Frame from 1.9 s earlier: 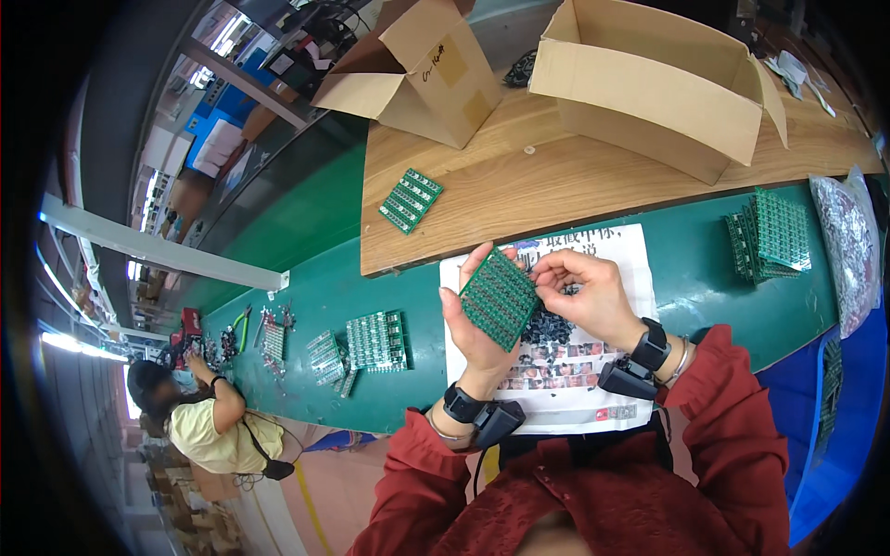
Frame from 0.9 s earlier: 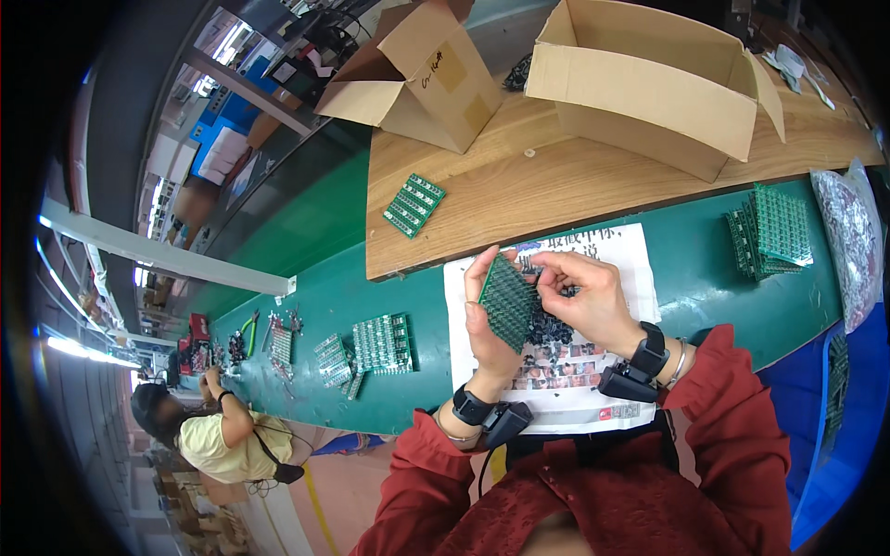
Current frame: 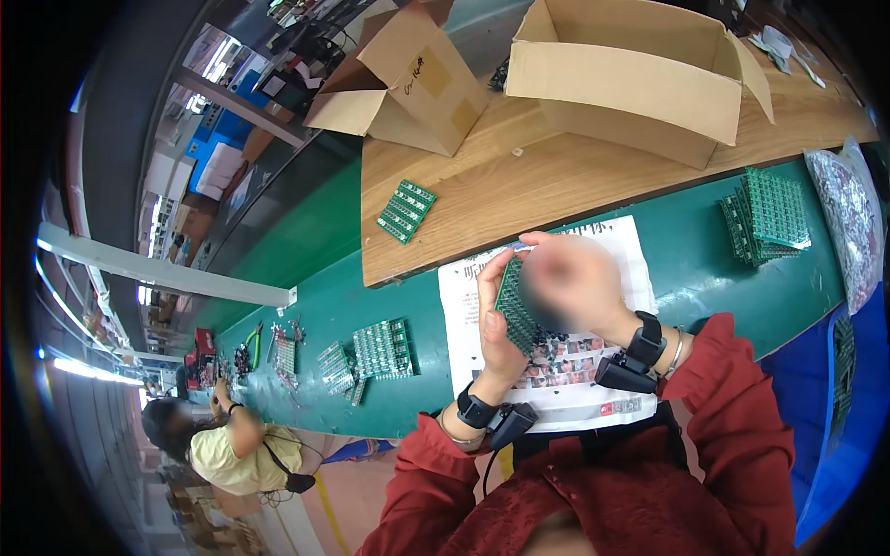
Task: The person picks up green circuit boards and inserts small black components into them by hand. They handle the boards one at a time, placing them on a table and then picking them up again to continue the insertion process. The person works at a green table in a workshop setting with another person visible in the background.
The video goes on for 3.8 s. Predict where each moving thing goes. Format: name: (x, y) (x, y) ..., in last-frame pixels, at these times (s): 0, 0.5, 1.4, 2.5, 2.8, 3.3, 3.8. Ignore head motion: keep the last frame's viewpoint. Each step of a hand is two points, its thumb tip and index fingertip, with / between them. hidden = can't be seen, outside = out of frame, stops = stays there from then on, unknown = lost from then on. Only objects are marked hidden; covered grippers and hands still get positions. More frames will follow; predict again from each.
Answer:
green circuit board: (515, 304) (521, 309) (526, 307) (509, 300) (511, 300) (495, 294) (496, 298)
left hand: (482, 313)/(507, 251) (495, 317)/(511, 255) (490, 315)/(515, 253) (468, 306)/(499, 248) (477, 308)/(504, 248) (425, 286)/(488, 241) (439, 306)/(482, 247)

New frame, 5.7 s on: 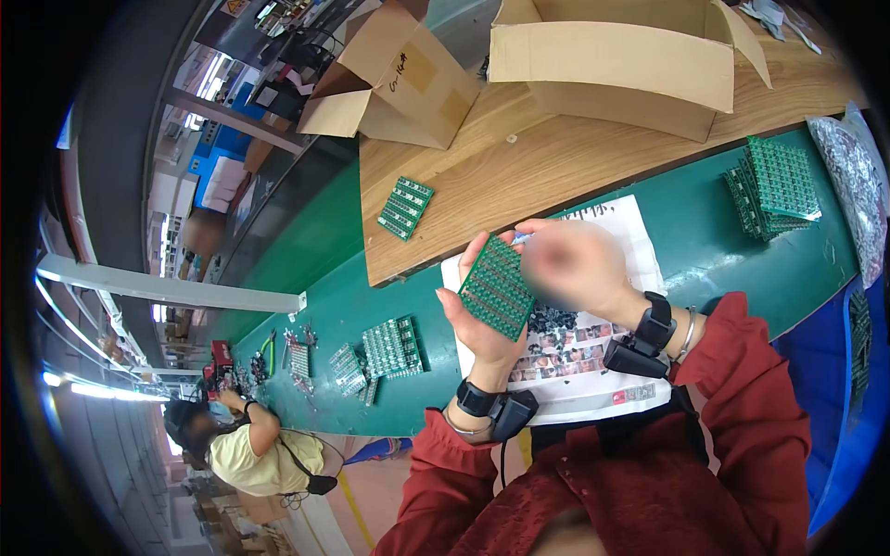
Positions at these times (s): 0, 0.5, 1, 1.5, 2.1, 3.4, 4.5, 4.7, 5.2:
green circuit board: (496, 288) (489, 286) (496, 291) (506, 290) (514, 294) (528, 292) (514, 290) (515, 293) (505, 291)
left hand: (429, 291)/(481, 233) (424, 295)/(468, 237) (438, 308)/(472, 243) (455, 302)/(493, 240) (479, 310)/(498, 240) (511, 313)/(514, 241) (480, 308)/(493, 239) (478, 303)/(497, 241) (457, 297)/(494, 238)
right hand: (534, 267)/(520, 227) (532, 283)/(513, 248) (536, 288)/(513, 258) (530, 279)/(514, 247) (535, 270)/(517, 233) (535, 265)/(520, 232) (538, 269)/(520, 239) (530, 278)/(510, 249) (527, 287)/(505, 247)

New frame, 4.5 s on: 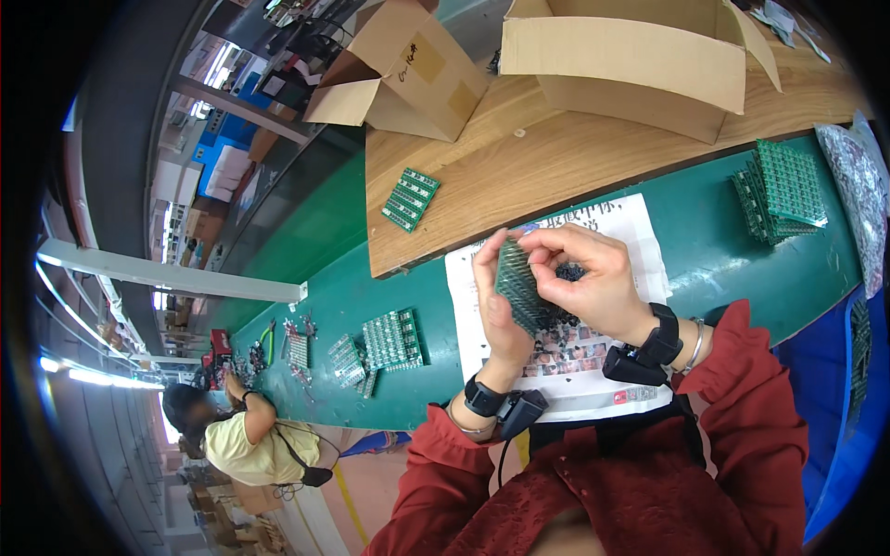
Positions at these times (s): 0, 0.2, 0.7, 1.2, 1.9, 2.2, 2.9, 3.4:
green circuit board: (517, 285) (518, 288) (509, 286) (513, 286) (502, 279) (507, 284) (492, 277) (491, 277)
left hand: (483, 302)/(498, 234) (481, 297)/(501, 236) (460, 291)/(499, 233) (475, 294)/(503, 233) (444, 282)/(484, 229) (453, 285)/(497, 232) (427, 285)/(475, 229) (420, 283)/(471, 227)
right hand: (542, 265)/(525, 233) (534, 274)/(515, 243) (531, 283)/(509, 241) (534, 278)/(515, 245) (536, 276)/(517, 237) (533, 284)/(511, 244) (538, 280)/(514, 240) (537, 285)/(514, 249)

